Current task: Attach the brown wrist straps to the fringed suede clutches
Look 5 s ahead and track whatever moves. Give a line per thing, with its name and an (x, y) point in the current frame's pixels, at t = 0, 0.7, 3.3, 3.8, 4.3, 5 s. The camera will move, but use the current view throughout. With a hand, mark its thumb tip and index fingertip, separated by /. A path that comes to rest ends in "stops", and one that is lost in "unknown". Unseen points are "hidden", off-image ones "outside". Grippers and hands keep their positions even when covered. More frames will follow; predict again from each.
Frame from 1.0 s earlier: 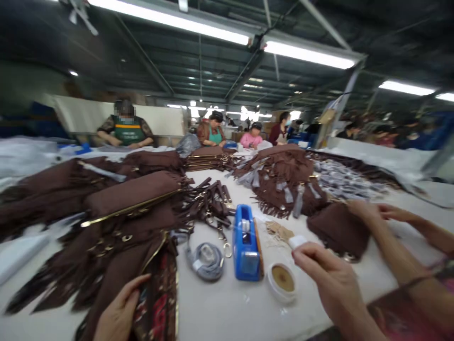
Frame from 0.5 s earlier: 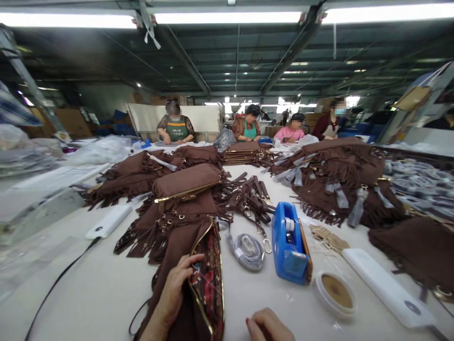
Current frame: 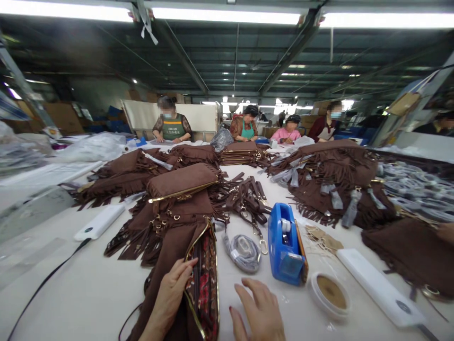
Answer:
brown fringed suede clutch: (181, 282) (185, 270) (187, 290) stops
coiled brown strap in plastic wrap: (244, 252) (245, 246) (246, 327) (257, 336) (240, 304) (243, 302)
right hand: (231, 301)/(226, 283) (235, 265)/(232, 265) (424, 296)/(429, 282) outside (270, 332)/(265, 339) (280, 329)/outside

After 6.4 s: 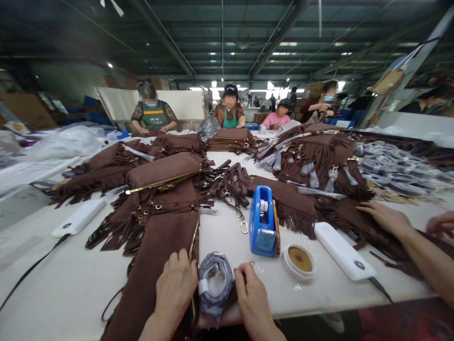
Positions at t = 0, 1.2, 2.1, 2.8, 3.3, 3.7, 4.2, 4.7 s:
brown fringed suede clutch: (162, 265) (163, 264) (158, 261) (152, 275) (132, 268) (128, 274) (119, 280) (132, 278)
coiled brown strap in plastic wrap: (215, 281) (213, 272) (160, 269) (146, 279) (134, 289) (131, 294) hidden hidden
left hand: (189, 261)/(186, 260) (173, 267)/(170, 255) (151, 270)/(147, 256) (153, 313)/(152, 306) (113, 300)/(118, 294) (112, 302)/(117, 303) (121, 303)/(131, 296) (126, 308)/(127, 300)
right hand: (237, 269)/(234, 278) (231, 262)/(227, 261) (177, 257)/(175, 259) (175, 272)/(173, 275) (149, 284)/(152, 288) (139, 302)/(139, 313) (130, 294)/(130, 307) (156, 296)/(154, 304)

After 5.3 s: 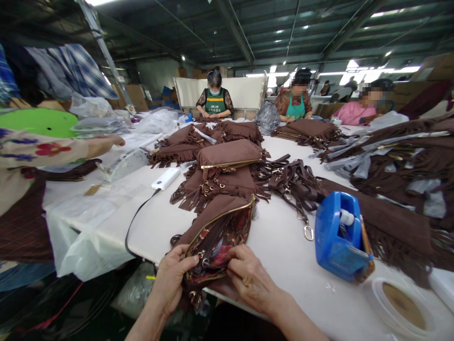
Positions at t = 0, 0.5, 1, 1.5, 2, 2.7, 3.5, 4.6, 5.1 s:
left hand: (202, 256)/(197, 250) (202, 257)/(197, 250) (201, 262)/(198, 242) (198, 269)/(209, 263) (204, 273)/(210, 275) (206, 266)/(203, 275) (213, 260)/(215, 265) (225, 260)/(221, 266) (223, 261)/(225, 266)
right hand: (230, 267)/(227, 280) (227, 268)/(226, 277) (223, 268)/(222, 275) (217, 274)/(217, 276) (216, 273)/(216, 276) (261, 276)/(258, 271) (249, 255)/(248, 263) (230, 259)/(225, 261) (231, 257)/(225, 262)

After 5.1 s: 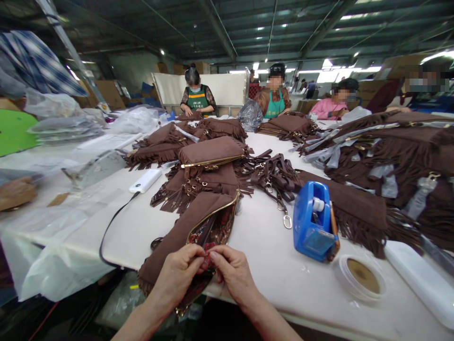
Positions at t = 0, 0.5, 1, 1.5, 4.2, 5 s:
brown fringed suede clutch: (192, 237) (190, 238) (189, 238) (190, 239) (210, 228) (213, 236)
left hand: (204, 258)/(206, 263) (202, 258)/(207, 265) (202, 258)/(207, 265) (201, 259)/(206, 266) (157, 225)/(170, 219) (166, 223)/(178, 219)
right hand: (210, 253)/(206, 259) (206, 255)/(203, 262) (208, 253)/(208, 257) (207, 255)/(208, 261) (264, 206)/(264, 199) (180, 221)/(175, 221)

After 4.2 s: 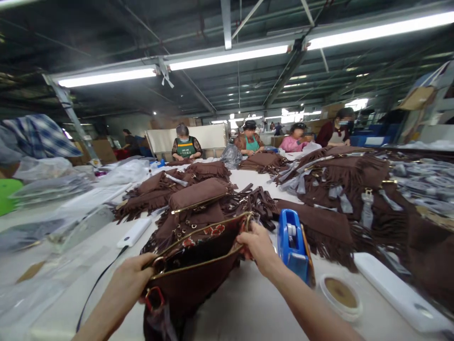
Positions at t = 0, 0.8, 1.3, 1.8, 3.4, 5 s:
brown fringed suede clutch: (199, 270) (202, 280) (203, 282) (196, 275) (231, 275) (210, 258)
left hand: (151, 276)/(162, 269) (159, 273)/(169, 268) (162, 271)/(168, 266) (161, 255)/(160, 258) (247, 241)/(247, 244) (189, 280)/(187, 274)
right hand: (241, 241)/(241, 235) (172, 269)/(167, 270) (203, 261)/(191, 258) (258, 251)/(251, 244) (245, 230)/(245, 239) (228, 261)/(220, 244)

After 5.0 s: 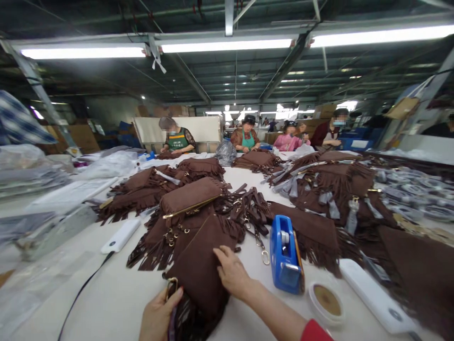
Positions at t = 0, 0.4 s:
left hand: (181, 291)/(179, 283) (171, 303)/(171, 299)
right hand: (221, 268)/(212, 250) (224, 298)/(216, 279)

